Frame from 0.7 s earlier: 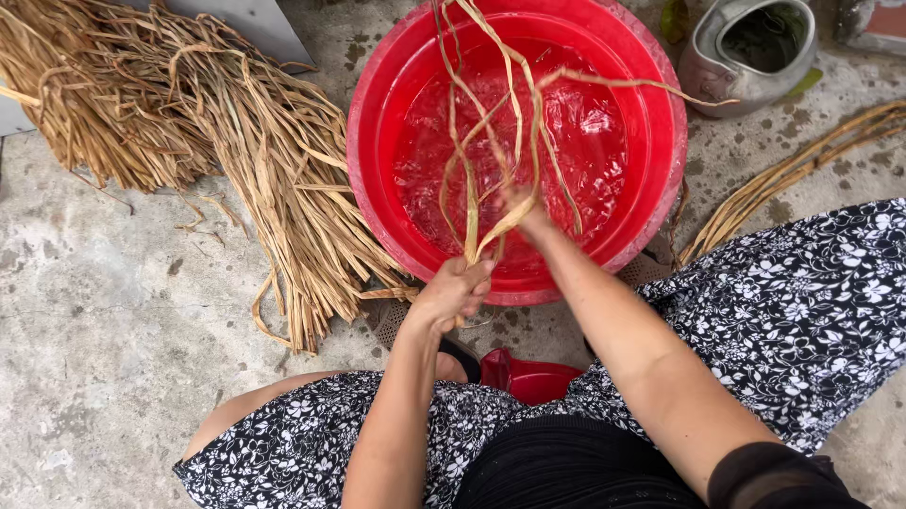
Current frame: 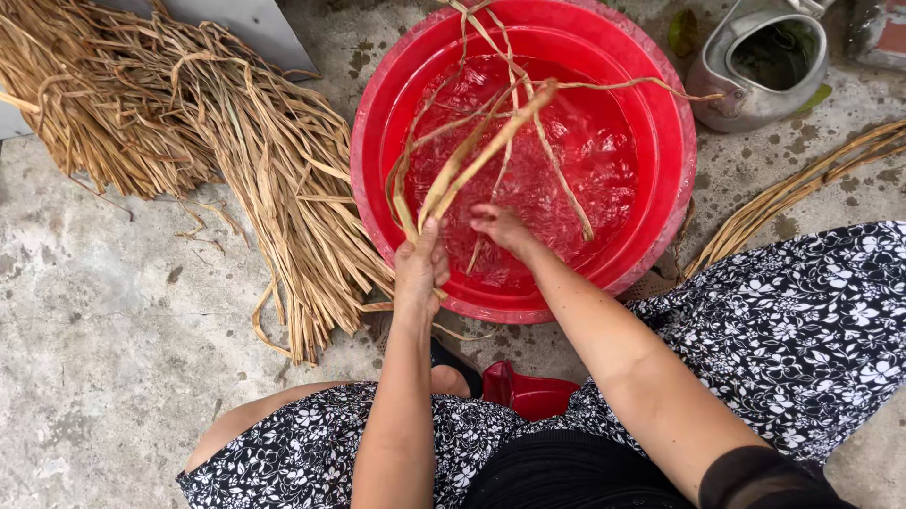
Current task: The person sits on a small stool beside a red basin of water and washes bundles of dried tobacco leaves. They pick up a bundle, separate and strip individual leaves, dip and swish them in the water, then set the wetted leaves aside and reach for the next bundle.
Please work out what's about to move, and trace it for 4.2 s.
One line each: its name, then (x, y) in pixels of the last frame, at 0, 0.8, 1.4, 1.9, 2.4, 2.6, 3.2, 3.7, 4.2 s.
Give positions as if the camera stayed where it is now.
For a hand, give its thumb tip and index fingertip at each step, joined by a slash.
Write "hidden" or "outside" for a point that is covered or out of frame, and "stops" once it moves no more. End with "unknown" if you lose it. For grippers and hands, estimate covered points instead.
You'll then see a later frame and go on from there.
small bunch of dried tobacco leaves: (464, 156) (470, 157) (483, 189) (444, 160) (467, 168) (461, 165) (449, 191) (463, 171) (475, 235)
left hand: (430, 221)/(445, 226) (452, 228)/(449, 231) (472, 252)/(477, 270) (446, 228)/(450, 220) (473, 231)/(474, 230) (465, 224)/(461, 221) (404, 263)/(415, 270) (488, 251)/(491, 272) (412, 291)/(426, 312)
right hand: (468, 218)/(470, 204) (451, 224)/(457, 220) (514, 187)/(505, 195) (515, 211)/(525, 208) (491, 224)/(489, 229) (463, 219)/(459, 226) (594, 161)/(589, 166) (456, 216)/(451, 216) (611, 141)/(601, 136)

